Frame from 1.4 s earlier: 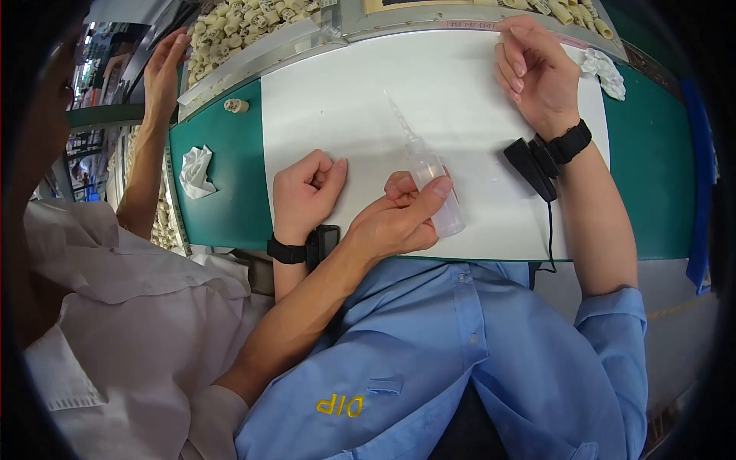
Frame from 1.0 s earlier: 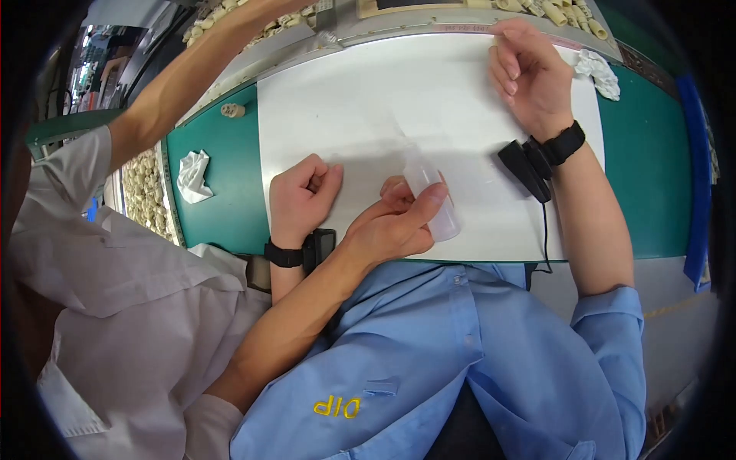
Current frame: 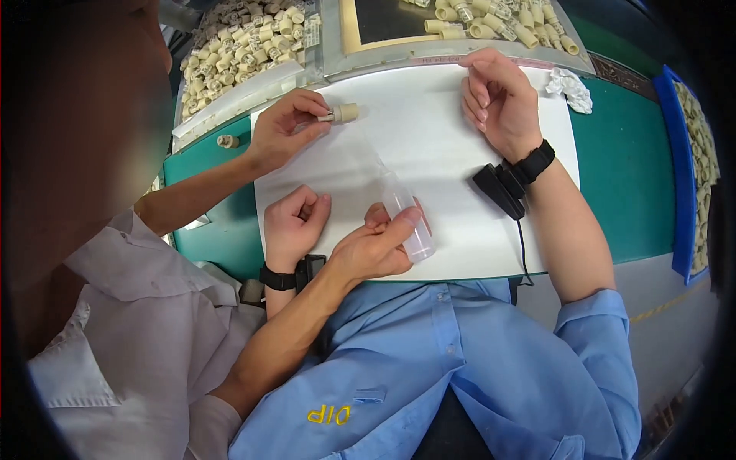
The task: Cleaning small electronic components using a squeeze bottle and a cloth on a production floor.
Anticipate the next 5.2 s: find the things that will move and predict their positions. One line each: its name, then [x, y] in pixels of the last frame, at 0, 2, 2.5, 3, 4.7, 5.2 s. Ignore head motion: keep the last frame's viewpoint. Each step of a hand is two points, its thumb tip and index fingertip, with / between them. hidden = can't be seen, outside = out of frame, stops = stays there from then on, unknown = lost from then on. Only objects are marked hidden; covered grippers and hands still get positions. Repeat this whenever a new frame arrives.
left hand: [392, 199]/[395, 196] [342, 172]/[336, 201] [349, 191]/[353, 211] [313, 152]/[327, 156] [356, 195]/[367, 195] [382, 208]/[368, 201]
right hand: [483, 60]/[462, 64] [504, 67]/[494, 76] [514, 74]/[506, 84] [488, 60]/[475, 67] [479, 58]/[469, 61] unknown

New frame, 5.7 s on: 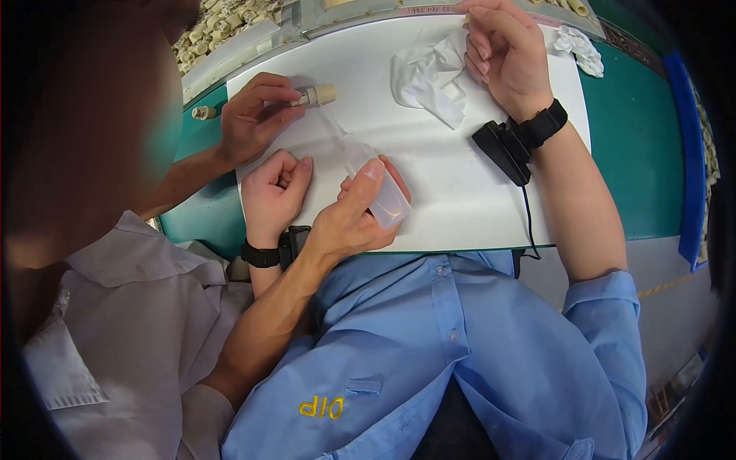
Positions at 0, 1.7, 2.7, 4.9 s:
left hand: [374, 176]/[355, 170] [372, 176]/[356, 171] [352, 159]/[373, 158] [297, 104]/[303, 122]

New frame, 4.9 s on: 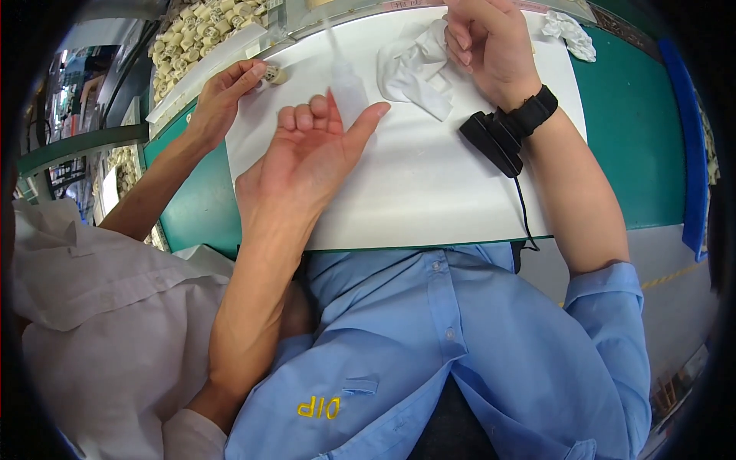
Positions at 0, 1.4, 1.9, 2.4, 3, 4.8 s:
white wiping cloth: [414, 71] [414, 71] [414, 71] [414, 71] [414, 71] [494, 66]
left hand: [291, 103]/[296, 120] [281, 92]/[284, 65] [311, 84]/[344, 79] [291, 156]/[291, 163] [305, 156]/[291, 177] [318, 162]/[303, 177]
right hand: outside/[442, 5] outside/[448, 4] [461, 1]/[449, 6] [461, 0]/[450, 6] [452, 15]/[431, 13] [531, 52]/[521, 49]

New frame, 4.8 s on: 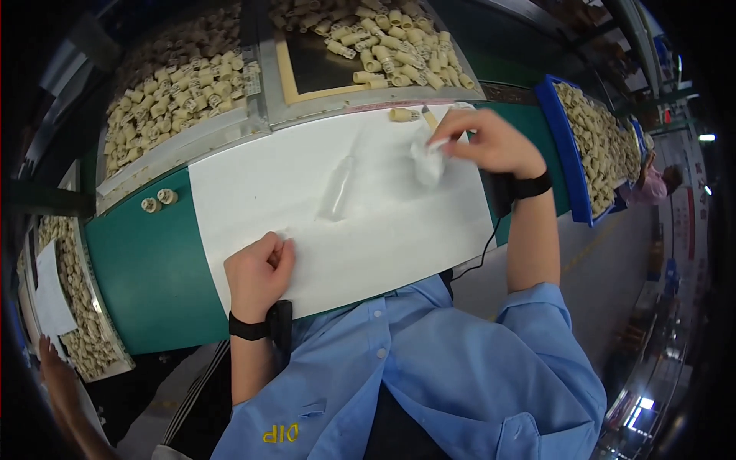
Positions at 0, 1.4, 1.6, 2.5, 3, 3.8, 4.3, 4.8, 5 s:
translucent squeeze bottle with long nozzle: [337, 189] [337, 189] [337, 189] [345, 177] [474, 197] [503, 214] [495, 137] [489, 126] [500, 129]
white wiping cloth: [428, 159] [424, 176] stops
small beige cylindrical component: [403, 115] [403, 115] [403, 115] [403, 115] [403, 115] [346, 122] [303, 161] stops
left hand: [290, 244]/[277, 259] [235, 148]/[254, 154] [222, 133]/[242, 139] [254, 184]/[263, 195] [385, 136]/[388, 129] [351, 133]/[351, 121] [301, 165]/[300, 154] stops
right hand: [449, 143]/[442, 141] [297, 321]/[296, 285] [290, 323]/[293, 280] [365, 203]/[341, 190] [442, 214]/[455, 210] [468, 235]/[503, 206] [506, 177]/[499, 118] [524, 130]/[499, 79] [546, 153]/[516, 98]

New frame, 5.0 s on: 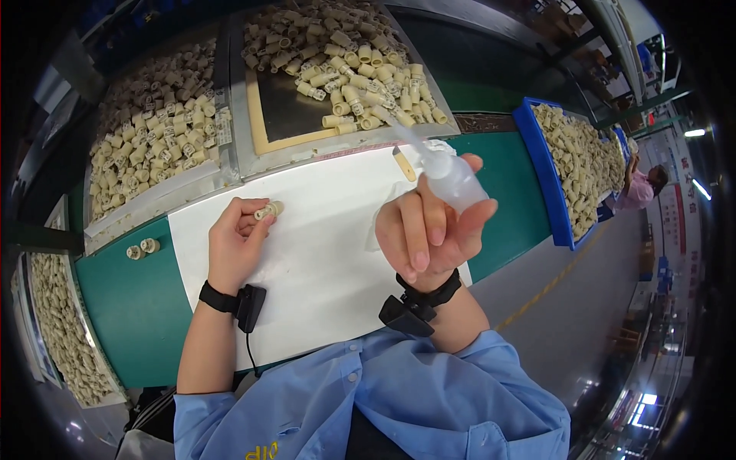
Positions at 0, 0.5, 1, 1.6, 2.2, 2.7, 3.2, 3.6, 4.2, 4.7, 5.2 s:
translucent squeeze bottle with long nozzle: [454, 184] [458, 216] [374, 150] [353, 179] [350, 178] [349, 181] [348, 186] stops
small beige cylindrical component: [269, 210] [266, 209] [260, 206] [258, 215] [262, 215] [253, 209] stops
left hand: [266, 216]/[263, 205] [265, 215]/[262, 205] [257, 218]/[248, 213] [262, 233]/[248, 237] [264, 233]/[251, 238] [251, 224]/[240, 219] [257, 230]/[245, 229] [257, 229]/[246, 229] unknown
right hand: [504, 204]/[472, 152] [506, 219]/[492, 169] [420, 132]/[372, 136] [372, 150]/[339, 162] [373, 155]/[329, 173] [368, 160]/[334, 162] [353, 161]/[331, 158] [339, 159]/[320, 171] [333, 154]/[321, 178] [327, 154]/[319, 176] [326, 156]/[320, 178]

